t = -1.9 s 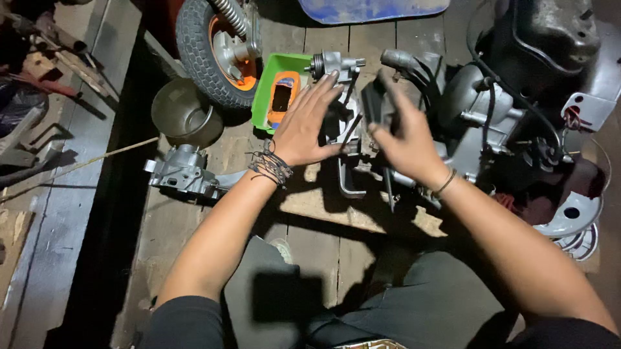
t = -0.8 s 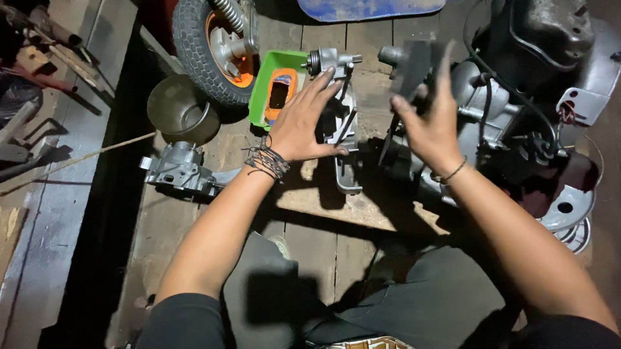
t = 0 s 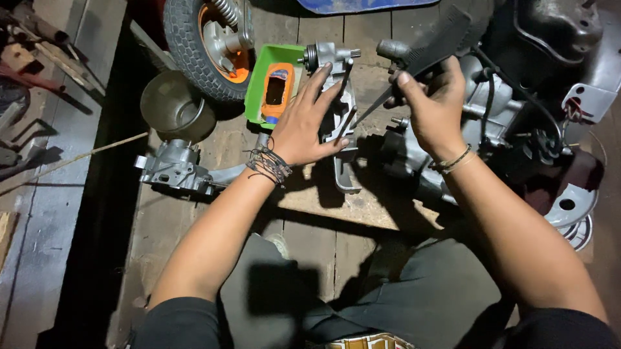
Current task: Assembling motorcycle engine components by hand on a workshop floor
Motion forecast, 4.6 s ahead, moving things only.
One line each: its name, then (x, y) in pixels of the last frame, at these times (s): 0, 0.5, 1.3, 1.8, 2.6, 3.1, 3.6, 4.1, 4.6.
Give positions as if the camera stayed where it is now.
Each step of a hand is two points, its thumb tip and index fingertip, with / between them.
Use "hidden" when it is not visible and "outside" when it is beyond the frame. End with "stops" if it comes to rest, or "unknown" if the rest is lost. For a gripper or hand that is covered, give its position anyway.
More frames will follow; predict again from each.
black flat tool with pointed tail: (419, 62) (420, 62) (411, 64) (412, 62) (403, 73) (421, 64) (422, 69) (413, 77) (409, 76)
right hand: (401, 72)/(417, 54) (374, 99)/(376, 93) (364, 100)/(373, 100) (368, 100)/(372, 95) (361, 106)/(375, 116) (369, 98)/(377, 106) (372, 102)/(382, 115) (368, 112)/(368, 107) (363, 111)/(385, 121)

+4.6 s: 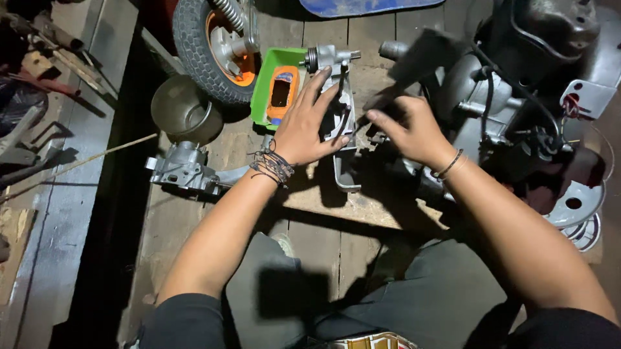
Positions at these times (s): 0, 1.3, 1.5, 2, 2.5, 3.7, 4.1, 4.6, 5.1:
black flat tool with pointed tail: (408, 75) (421, 81) (405, 89) (414, 90) (406, 106) (421, 111) (417, 111) (417, 123) (422, 115)
left hand: (350, 140)/(343, 86) (342, 159)/(337, 78) (342, 164)/(338, 79) (342, 162)/(334, 78) (341, 161)/(333, 76) (345, 162)/(334, 78) stops
right hand: (362, 110)/(385, 119) (376, 115)/(376, 115) (365, 124)/(365, 120) (366, 121)/(364, 119) (366, 138)/(365, 134) (363, 136)/(363, 136) (363, 129)/(366, 127) (362, 132)/(359, 125) (369, 132)/(367, 131)

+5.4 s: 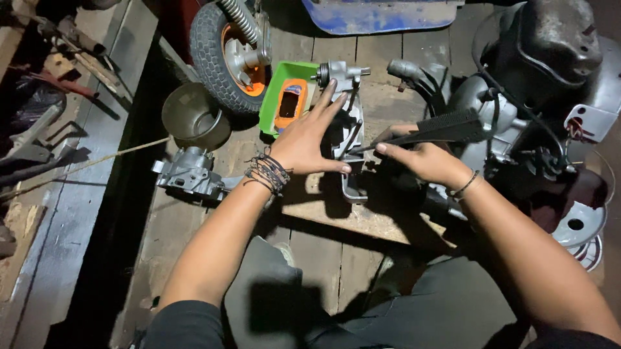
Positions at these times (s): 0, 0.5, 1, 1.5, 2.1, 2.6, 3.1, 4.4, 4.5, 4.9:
black flat tool with pointed tail: (427, 133) (423, 135) (420, 135) (427, 132) (445, 123) (442, 126) (451, 122) (391, 129) (391, 130) (390, 134)
left hand: (351, 175)/(347, 95) (351, 176)/(345, 96) (350, 175)/(345, 95) (353, 174)/(346, 95) (351, 174)/(346, 95) (351, 173)/(346, 95) (353, 174)/(347, 94) (364, 167)/(363, 87) (364, 167)/(363, 88) (361, 167)/(359, 92)
right hand: (375, 146)/(375, 145) (381, 152)/(380, 153) (380, 151)/(379, 150) (373, 146)/(378, 145) (392, 135)/(405, 125) (388, 136)/(388, 138) (399, 116)/(401, 113) (387, 148)/(389, 144) (390, 146)/(396, 141) (389, 150)/(399, 165)

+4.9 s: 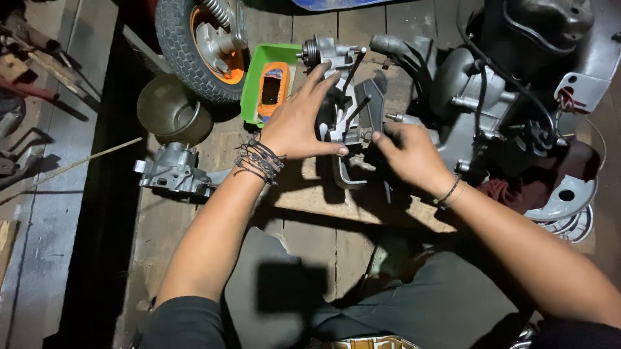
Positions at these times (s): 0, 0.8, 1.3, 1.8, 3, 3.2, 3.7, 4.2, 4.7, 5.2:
black flat tool with pointed tail: (375, 116) (361, 123) (380, 114) (368, 115) (356, 119) (354, 108) (379, 93) (359, 114) (355, 123) (351, 106)
left hand: (346, 154)/(338, 74) (340, 145)/(334, 87) (330, 135)/(329, 87) (339, 132)/(330, 84) (337, 131)/(332, 81) (338, 132)/(333, 82) (335, 126)/(330, 83) stops
right hand: (375, 134)/(386, 149) (352, 143)/(365, 147) (370, 132)/(372, 115) (360, 129)/(369, 109) (346, 123)/(354, 98) (344, 118)/(360, 89) (374, 96)/(376, 81) (357, 120)/(354, 97) (353, 133)/(353, 108) (350, 115)/(349, 96)

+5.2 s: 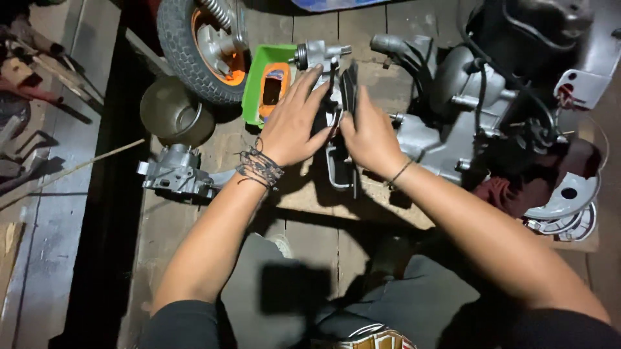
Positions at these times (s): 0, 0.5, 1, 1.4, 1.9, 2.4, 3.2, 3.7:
black flat tool with pointed tail: (349, 107) (346, 127) (348, 105) (353, 94) (356, 120) (348, 104) (349, 125) (346, 113)
right hand: (348, 115)/(348, 96) (337, 139)/(352, 109) (345, 112)/(348, 90) (352, 103)/(349, 87) (352, 129)/(350, 101) (346, 112)/(344, 90) (345, 135)/(345, 102) (337, 125)/(351, 95)

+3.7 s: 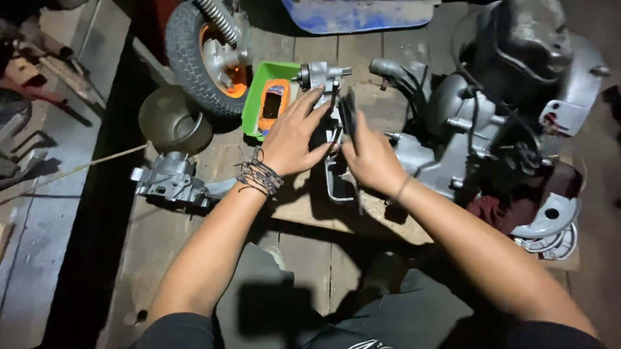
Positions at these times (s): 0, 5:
silver crankcase half with studs: (330, 131) (349, 131)
maroon rag: (514, 204) (617, 229)
left hand: (332, 146)/(332, 105) (353, 125)/(346, 94)
right hand: (340, 139)/(353, 111) outside

